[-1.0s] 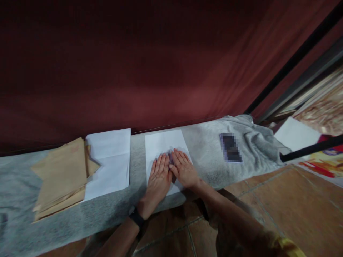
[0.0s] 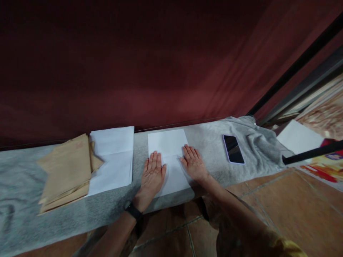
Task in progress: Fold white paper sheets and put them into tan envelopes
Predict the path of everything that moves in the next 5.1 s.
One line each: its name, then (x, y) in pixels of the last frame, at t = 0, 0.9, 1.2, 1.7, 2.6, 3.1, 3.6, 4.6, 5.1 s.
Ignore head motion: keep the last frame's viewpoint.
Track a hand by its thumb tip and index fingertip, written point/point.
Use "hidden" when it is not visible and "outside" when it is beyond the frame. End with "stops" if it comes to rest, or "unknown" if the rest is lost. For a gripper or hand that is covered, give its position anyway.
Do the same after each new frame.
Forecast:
left hand: (163, 167)/(160, 154) (172, 177)/(172, 163) (177, 180)/(177, 167) (177, 181)/(178, 167) (178, 181)/(178, 168) (173, 176)/(173, 163) (165, 164)/(162, 153) (176, 151)/(174, 143) (168, 149)/(165, 139)
right hand: (182, 159)/(183, 148) (177, 168)/(177, 155) (177, 171)/(175, 158) (185, 163)/(185, 151) (184, 161)/(184, 149) (176, 166)/(175, 155) (180, 161)/(181, 150) (174, 163)/(173, 153) (177, 160)/(178, 149)

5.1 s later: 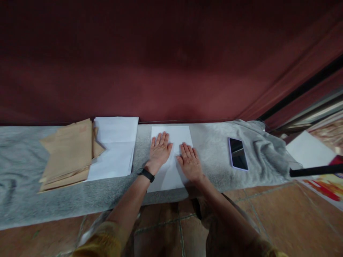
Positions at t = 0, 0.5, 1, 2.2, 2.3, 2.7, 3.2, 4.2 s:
white paper sheet: (172, 156) (172, 156) (172, 156) (172, 156) (172, 156) (172, 156) (173, 156) (177, 147)
left hand: (171, 144)/(168, 135) (162, 147)/(157, 137) (164, 157)/(161, 146) (173, 174)/(172, 160) (174, 174)/(172, 160) (174, 175)/(172, 160) (167, 168)/(169, 158) (158, 157)/(160, 153)
right hand: (178, 157)/(181, 146) (188, 155)/(190, 144) (187, 158)/(189, 146) (195, 159)/(196, 152) (195, 159)/(196, 153) (195, 159)/(196, 154) (197, 165)/(189, 157) (196, 152)/(196, 157)

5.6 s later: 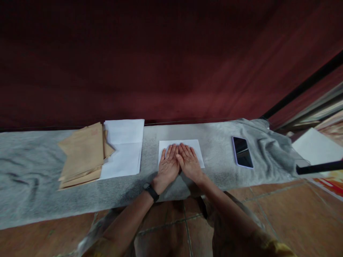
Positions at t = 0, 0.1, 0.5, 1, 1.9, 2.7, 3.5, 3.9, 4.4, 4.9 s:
left hand: (176, 160)/(178, 148) (176, 159)/(177, 147) (172, 156)/(169, 146) (168, 156)/(163, 145) (181, 157)/(181, 147) (178, 152)/(178, 142) (173, 152)/(170, 142) (168, 154)/(165, 144) (166, 155)/(162, 145) (175, 160)/(174, 148)
right hand: (178, 156)/(178, 147) (178, 157)/(178, 147) (181, 156)/(182, 145) (187, 153)/(192, 143) (192, 151)/(196, 143) (178, 149)/(179, 142) (180, 151)/(183, 142) (183, 153)/(186, 143) (189, 153)/(192, 143) (184, 157)/(185, 146)

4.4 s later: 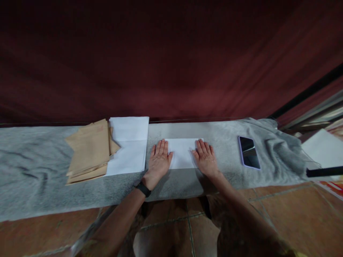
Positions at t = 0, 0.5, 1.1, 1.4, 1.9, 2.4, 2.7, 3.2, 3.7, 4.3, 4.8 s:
left hand: (171, 153)/(166, 143) (180, 158)/(179, 146) (179, 160)/(179, 148) (176, 158)/(174, 146) (173, 155)/(168, 144) (186, 164)/(188, 154) (189, 169)/(189, 159) (189, 175)/(192, 166) (184, 169)/(187, 158) (176, 159)/(173, 148) (166, 150)/(166, 144)
right hand: (194, 152)/(197, 142) (189, 156)/(190, 144) (189, 157)/(191, 146) (193, 155)/(196, 145) (197, 153)/(203, 143) (186, 157)/(185, 148) (184, 156)/(183, 147) (184, 151)/(183, 142) (184, 152)/(184, 143) (185, 161)/(186, 150) (190, 159)/(194, 148)

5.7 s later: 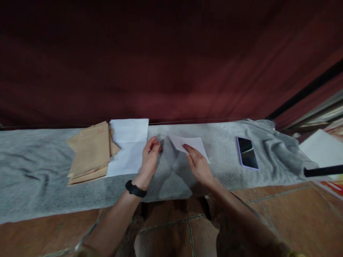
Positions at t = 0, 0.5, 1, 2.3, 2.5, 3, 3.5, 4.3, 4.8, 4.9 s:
white paper sheet: (189, 149) (187, 148) (181, 157) stops
left hand: (161, 144)/(158, 139) (173, 153)/(165, 140) unknown
right hand: (188, 156)/(183, 147) (203, 147)/(202, 145) (201, 162)/(200, 153) (184, 158)/(186, 147) (186, 157)/(190, 146) (194, 157)/(201, 146) (189, 158)/(191, 146) (189, 157)/(193, 146) (198, 156)/(204, 146) (198, 155)/(204, 144)

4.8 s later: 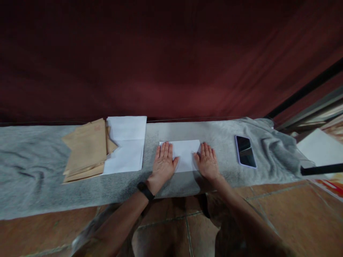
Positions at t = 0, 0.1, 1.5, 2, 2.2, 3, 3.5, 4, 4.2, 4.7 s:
left hand: (177, 158)/(171, 145) (177, 158)/(172, 145) (180, 155)/(175, 144) (173, 155)/(167, 144) (172, 155)/(165, 144) (175, 159)/(172, 147) (171, 159)/(166, 147) (179, 161)/(178, 148) (179, 159)/(180, 147) (177, 153)/(176, 143)
right hand: (195, 154)/(202, 144) (196, 153)/(202, 142) (187, 154)/(191, 144) (195, 154)/(201, 144) (197, 153)/(203, 143) (187, 157)/(191, 146) (195, 156)/(200, 145) (187, 158)/(188, 146) (182, 157)/(181, 147) (181, 151)/(184, 142)

